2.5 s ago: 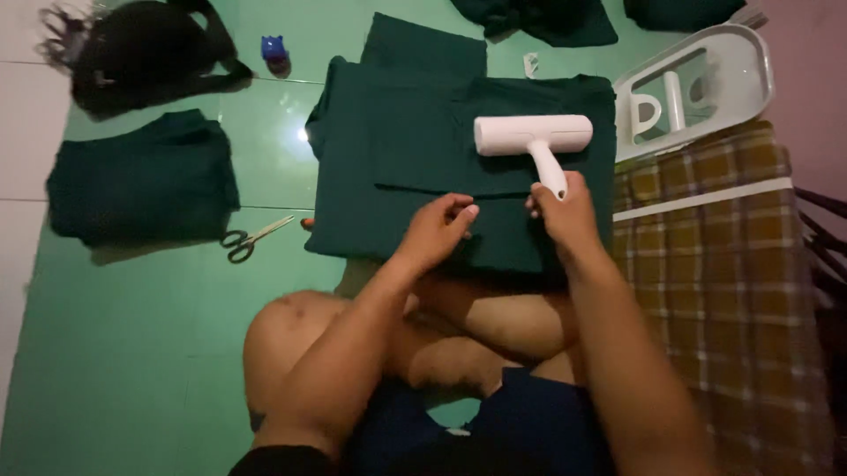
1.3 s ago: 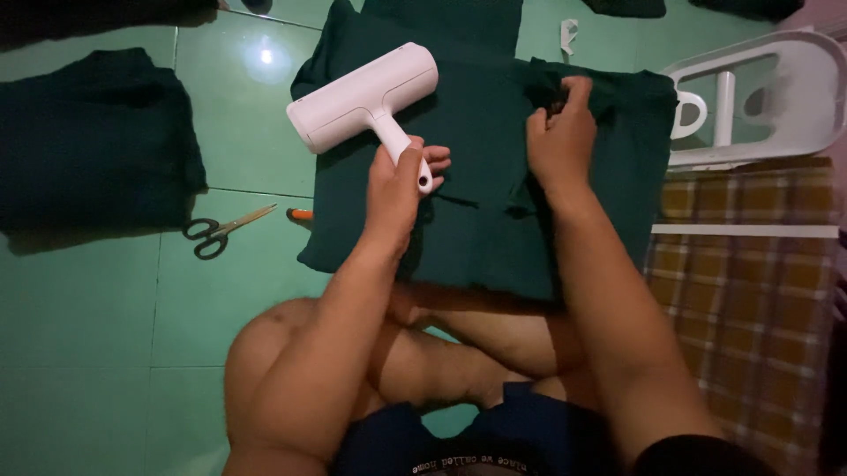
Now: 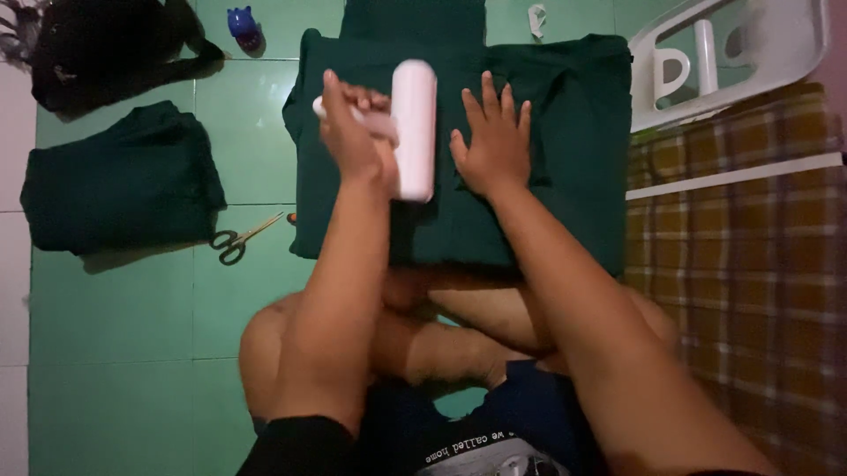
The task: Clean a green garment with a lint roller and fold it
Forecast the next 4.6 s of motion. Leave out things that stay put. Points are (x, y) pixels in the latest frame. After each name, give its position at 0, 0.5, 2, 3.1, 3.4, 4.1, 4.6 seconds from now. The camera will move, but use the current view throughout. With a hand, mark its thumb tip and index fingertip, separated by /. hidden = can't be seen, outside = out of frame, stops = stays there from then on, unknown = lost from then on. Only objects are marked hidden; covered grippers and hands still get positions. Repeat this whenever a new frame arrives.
white lint roller: (409, 130) (383, 107) (319, 120) (341, 122) (426, 139) (334, 125) (411, 99)
left hand: (328, 80)/(348, 99) (296, 57)/(322, 79) (225, 62)/(263, 87) (249, 64)/(285, 86) (344, 81)/(373, 106) (233, 77)/(271, 94) (316, 51)/(348, 69)

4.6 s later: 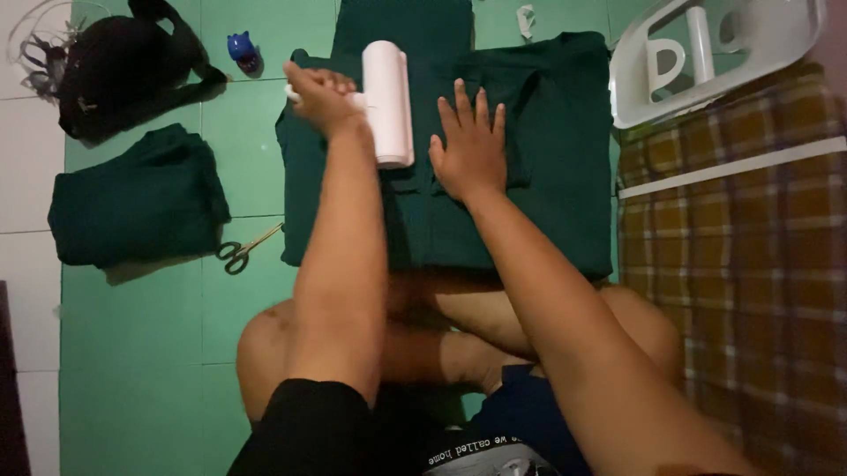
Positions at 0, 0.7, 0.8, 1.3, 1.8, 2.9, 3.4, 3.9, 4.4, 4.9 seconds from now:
white lint roller: (383, 104) (402, 105) (409, 110) (271, 130) (387, 134) (356, 147) (323, 143) (335, 149) (366, 135) (325, 156)
left hand: (287, 66)/(320, 80) (308, 52)/(336, 71) (322, 59)/(348, 79) (152, 94)/(196, 113) (294, 97)/(324, 112) (265, 113)/(297, 126) (209, 124)/(259, 133) (237, 109)/(275, 132) (260, 106)/(300, 121) (225, 124)/(264, 143)

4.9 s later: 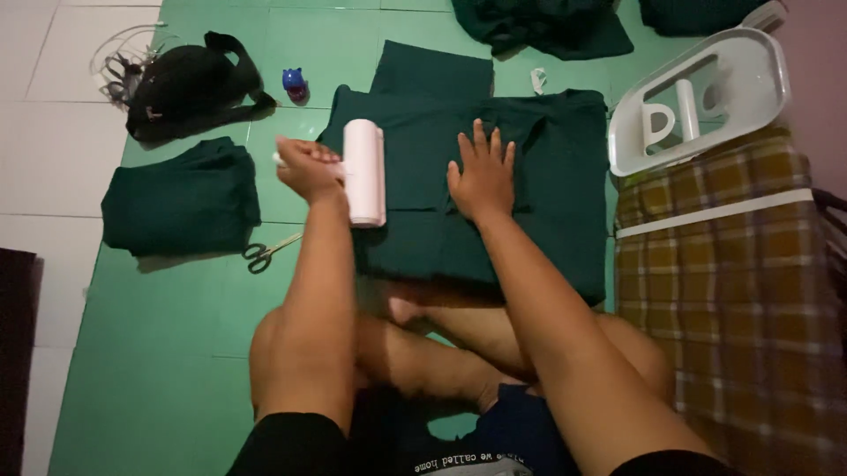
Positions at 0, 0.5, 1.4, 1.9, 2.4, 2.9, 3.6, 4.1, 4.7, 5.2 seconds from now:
white lint roller: (360, 173) (419, 173) (414, 176) (366, 189) (428, 134) (356, 142) (387, 149) (278, 222) (257, 213) (261, 217)
left hand: (282, 137)/(310, 157) (336, 135)/(367, 152) (326, 145)/(359, 162) (283, 148)/(316, 167) (343, 96)/(378, 116) (275, 106)/(308, 118) (304, 113)/(339, 127) (186, 225)/(236, 224) (181, 213)/(220, 205) (185, 208)/(229, 207)
right hand: (452, 166)/(463, 138) (452, 164)/(461, 138) (455, 167)/(463, 137) (454, 167)/(463, 138) (455, 166)/(463, 136) (453, 165)/(462, 135) (459, 166)/(466, 131) (459, 165)/(468, 133) (373, 196)/(382, 156) (501, 144)/(509, 132)

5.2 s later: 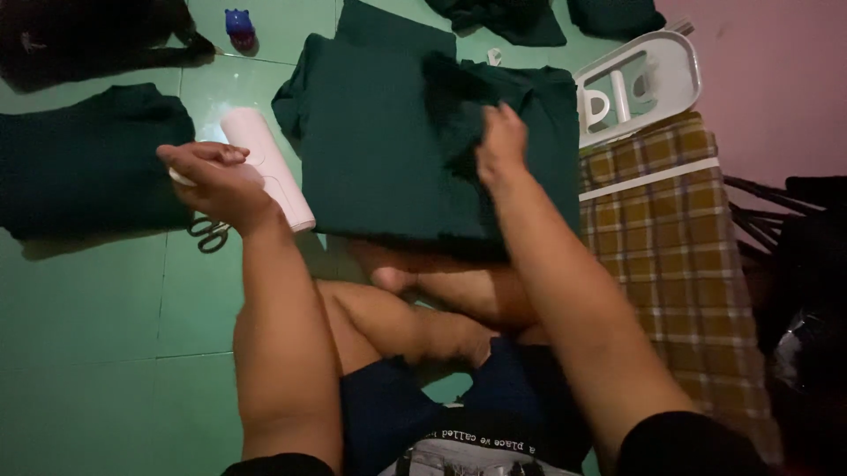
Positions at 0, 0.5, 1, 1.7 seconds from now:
white lint roller: (265, 172) (279, 171) (278, 166) (406, 170)
dark green garment: (431, 140) (429, 143) (428, 142) (470, 139)
left hand: (170, 154)/(221, 158) (187, 154)/(232, 156) (185, 152)/(230, 152) (422, 198)/(407, 209)
right hand: (488, 112)/(491, 102) (524, 128)/(545, 121) (550, 135)/(565, 110) (460, 226)/(432, 233)

